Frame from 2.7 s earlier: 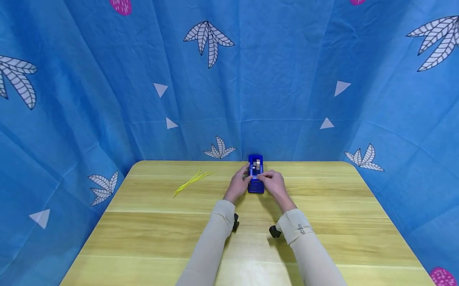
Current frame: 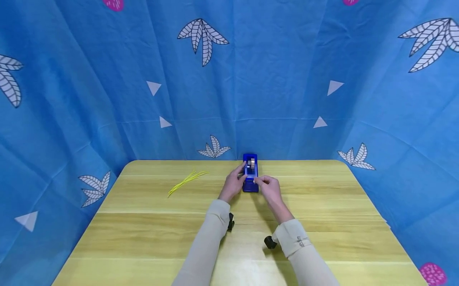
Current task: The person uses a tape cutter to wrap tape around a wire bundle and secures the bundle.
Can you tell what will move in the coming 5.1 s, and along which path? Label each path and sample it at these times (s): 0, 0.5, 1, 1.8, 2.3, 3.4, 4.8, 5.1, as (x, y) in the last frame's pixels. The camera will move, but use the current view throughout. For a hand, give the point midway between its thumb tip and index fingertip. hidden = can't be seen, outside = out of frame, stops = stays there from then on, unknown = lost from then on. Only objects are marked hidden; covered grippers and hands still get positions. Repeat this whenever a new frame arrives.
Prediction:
clear tape strip: (254, 173) (254, 176) (254, 178) (254, 179) (253, 182) (254, 189) (254, 193) (254, 195)
right hand: (256, 179) (256, 184) (255, 188) (255, 193) (255, 197) (254, 207) (257, 214) (256, 217)

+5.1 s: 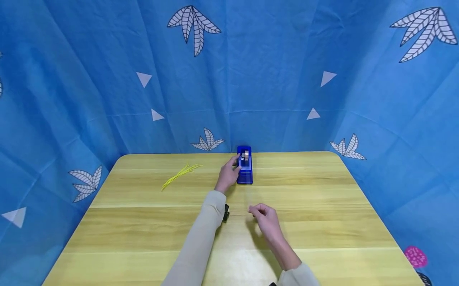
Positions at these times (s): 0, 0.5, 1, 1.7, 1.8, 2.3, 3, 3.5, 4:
clear tape strip: (248, 187) (249, 189) (249, 192) (249, 195) stops
right hand: (250, 209) (250, 214) (250, 219) (250, 224) (251, 224) (251, 227) stops

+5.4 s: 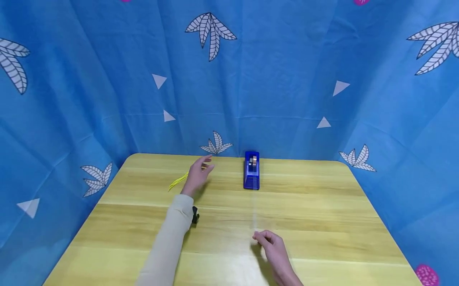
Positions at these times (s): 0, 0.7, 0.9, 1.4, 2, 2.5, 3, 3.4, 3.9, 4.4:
left hand: (215, 160) (182, 168) (180, 170) (180, 175) (180, 180) stops

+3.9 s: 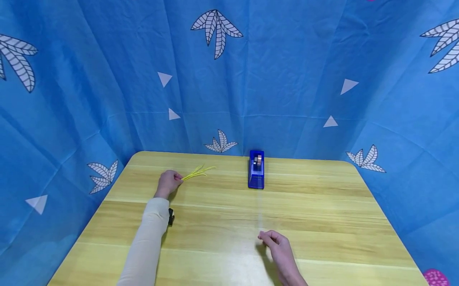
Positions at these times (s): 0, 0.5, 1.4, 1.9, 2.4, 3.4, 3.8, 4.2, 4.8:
yellow wire bundle: (192, 175) (193, 175) (192, 176) (191, 177) (193, 178) (217, 189) (228, 197) (243, 206) (258, 215)
left hand: (185, 180) (185, 180) (183, 180) (183, 180) (184, 181) (207, 191) (218, 197) (231, 205) (245, 214)

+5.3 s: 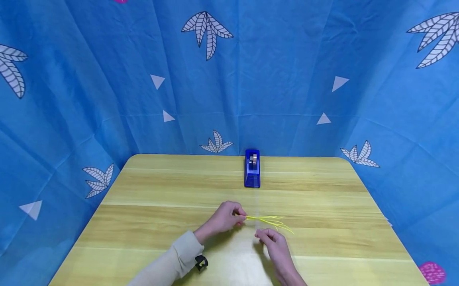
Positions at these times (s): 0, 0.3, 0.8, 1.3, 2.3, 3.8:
yellow wire bundle: (260, 219) (262, 221) (263, 224) (263, 224) (264, 227) (266, 228)
left hand: (247, 217) (248, 220) (250, 223) (249, 224) (249, 227) (252, 228)

